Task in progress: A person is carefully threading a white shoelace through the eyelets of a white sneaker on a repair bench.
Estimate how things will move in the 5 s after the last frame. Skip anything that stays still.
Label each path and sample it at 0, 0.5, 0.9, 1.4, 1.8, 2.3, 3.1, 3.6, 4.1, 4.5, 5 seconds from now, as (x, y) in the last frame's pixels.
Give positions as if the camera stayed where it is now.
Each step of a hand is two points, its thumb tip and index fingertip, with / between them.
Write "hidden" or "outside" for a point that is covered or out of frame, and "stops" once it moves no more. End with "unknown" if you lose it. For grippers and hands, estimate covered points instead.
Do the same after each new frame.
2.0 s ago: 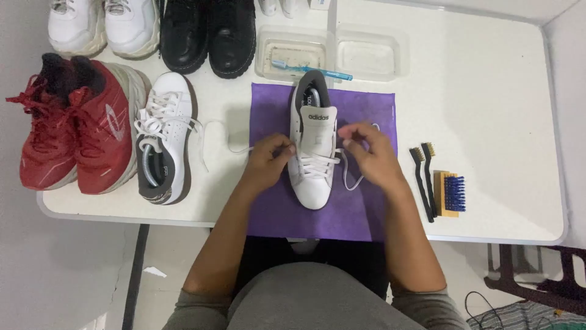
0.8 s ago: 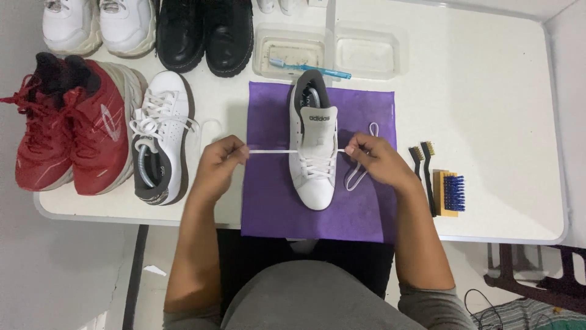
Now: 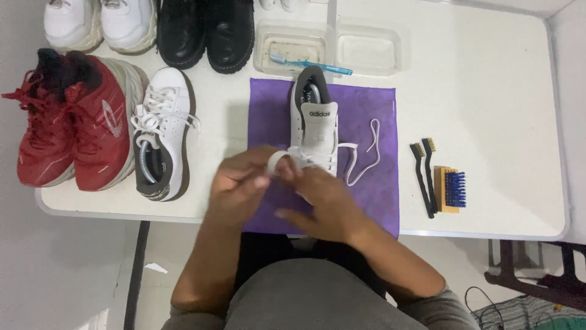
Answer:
white shoelace: (307, 158) (305, 161) (313, 155) (314, 153) (308, 156) (313, 161) (320, 160) (326, 159) (337, 144) (341, 143) (344, 142)
left hand: (270, 177)/(288, 170) (279, 178)/(291, 173) (316, 157)/(313, 140) (317, 149)/(311, 129) (296, 169)/(309, 140) (284, 154)/(269, 118) (313, 173)/(296, 139) (323, 148)/(327, 150) (332, 144)/(331, 151) (336, 140)/(333, 145) (334, 138)/(335, 143)
right hand: (280, 212)/(286, 189) (334, 138)/(346, 108) (313, 130)/(317, 101) (318, 110)/(321, 90) (321, 155)/(329, 142) (285, 192)/(291, 171) (344, 170)/(337, 161) (344, 144)/(346, 127) (342, 147)/(340, 141) (345, 149)/(339, 138) (347, 142)/(342, 133)

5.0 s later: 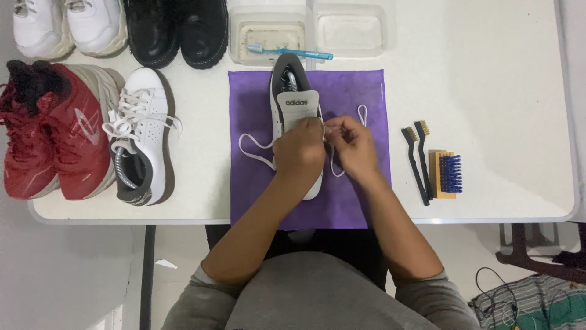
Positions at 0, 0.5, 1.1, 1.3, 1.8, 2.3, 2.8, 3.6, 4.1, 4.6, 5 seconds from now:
white shoelace: (326, 134) (304, 146) (294, 147) (296, 145) (301, 146) (302, 146) (315, 141) (315, 146) (313, 143) (320, 140) (317, 140)
left hand: (313, 131)/(314, 137) (262, 142)/(264, 155) (190, 155)/(203, 170) (209, 155)/(224, 159) (262, 152)/(271, 158) (262, 151)/(273, 158) (290, 155)/(291, 150) (292, 150)/(285, 110) (291, 146)/(276, 134) (314, 151)/(293, 109) (314, 150)/(292, 108)
right hand: (330, 133)/(324, 124) (335, 121)/(330, 121) (323, 125)/(320, 134) (335, 124)/(334, 129) (348, 114)/(343, 107) (334, 120)/(334, 126) (412, 82)/(412, 84) (337, 117)/(341, 121) (327, 137)/(332, 136) (330, 141)/(333, 153) (387, 141)/(383, 156)

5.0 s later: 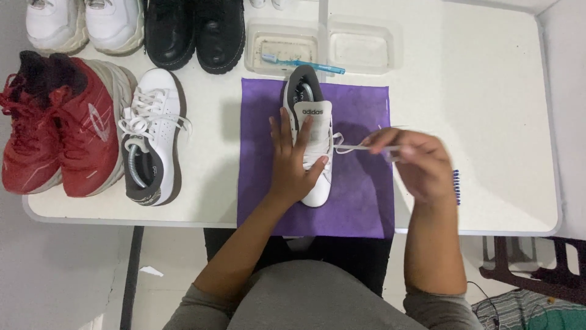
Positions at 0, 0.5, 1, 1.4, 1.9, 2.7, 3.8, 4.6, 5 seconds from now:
white shoelace: (337, 147) (344, 150) (338, 152) (316, 160) (311, 160) (302, 153) (294, 154) (293, 150) (288, 146)
left hand: (326, 157)/(309, 116) (325, 159)/(306, 122) (324, 159)/(288, 119) (316, 155)/(308, 139) (304, 158)/(286, 135) (290, 145)/(289, 142) (284, 141)/(287, 139) (287, 137)/(288, 142) (281, 139)/(284, 143)
right hand: (405, 150)/(400, 164) outside (536, 106)/(571, 58) (327, 166)/(326, 173) (311, 170)/(307, 166) (309, 149)/(310, 148) (300, 142)/(303, 143) (295, 144)/(299, 143) (295, 141)/(298, 147)

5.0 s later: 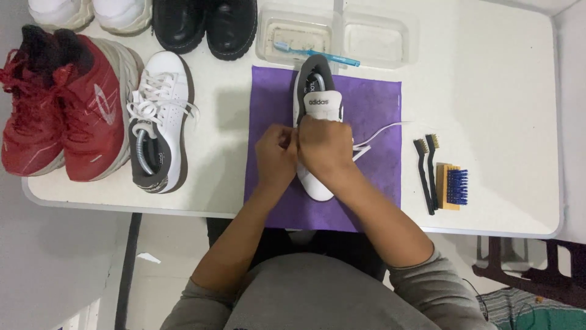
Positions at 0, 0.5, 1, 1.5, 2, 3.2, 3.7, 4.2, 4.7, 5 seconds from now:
white shoelace: (300, 138) (307, 141) (305, 143) (314, 150) (316, 146) (324, 149) stops
left hand: (294, 130)/(296, 134) (299, 132)/(301, 130) (297, 132)/(299, 130) (302, 132)/(303, 132) (225, 116)/(232, 116) (303, 128)/(302, 127) (266, 113)/(267, 118) (300, 129)/(298, 132) (284, 125)/(285, 136) (300, 132)/(300, 137)
right hand: (308, 132)/(310, 139) (310, 132)/(314, 136) (308, 124)/(315, 132) (313, 130)/(309, 126) (323, 127)/(311, 109) (332, 112)/(320, 104) (334, 110)/(324, 106) (344, 126)/(346, 131) (354, 122)/(356, 131) (345, 126)/(344, 133)

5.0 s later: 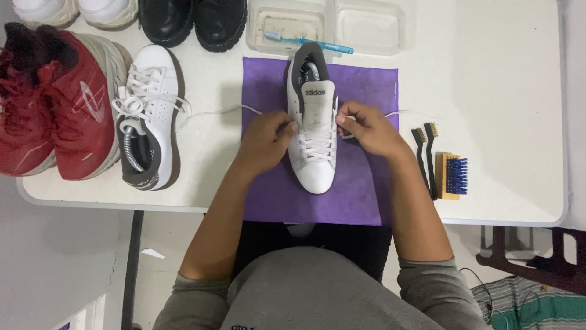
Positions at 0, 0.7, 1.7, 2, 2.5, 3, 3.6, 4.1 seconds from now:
white shoelace: (316, 141) (317, 140) (318, 139) (317, 139) (313, 140) (301, 141) (307, 145) (310, 146)
left hand: (291, 124)/(292, 130) (288, 122)/(296, 120) (302, 123)/(299, 124) (287, 123)/(292, 122) (237, 133)/(246, 146) (211, 169)/(236, 178) (281, 156)/(270, 176) (285, 150)/(285, 126)
right hand: (338, 117)/(337, 125) (340, 118)/(338, 119) (334, 128)/(336, 120) (339, 121)/(337, 119) (335, 119)/(337, 108) (320, 120)/(320, 117) (293, 175)/(292, 171) (297, 139)/(296, 141)

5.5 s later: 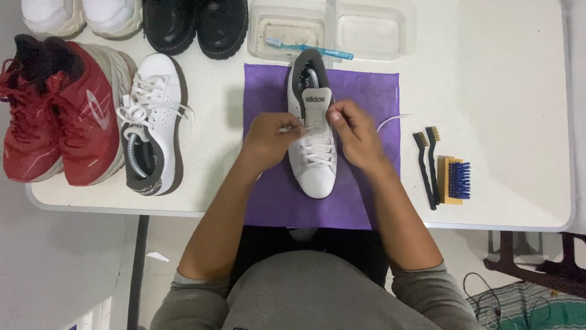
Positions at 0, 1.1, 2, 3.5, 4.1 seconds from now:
white shoelace: (316, 142) (318, 136) (316, 140) (324, 135) (326, 133)
left hand: (300, 129)/(306, 131) (287, 128)/(288, 137) (285, 131)/(288, 139) (332, 146)/(327, 107) (330, 147)/(329, 109)
right hand: (333, 112)/(327, 115) (354, 106)/(351, 108) (331, 127)/(336, 124) (326, 126)/(333, 115) (340, 118)/(341, 113)

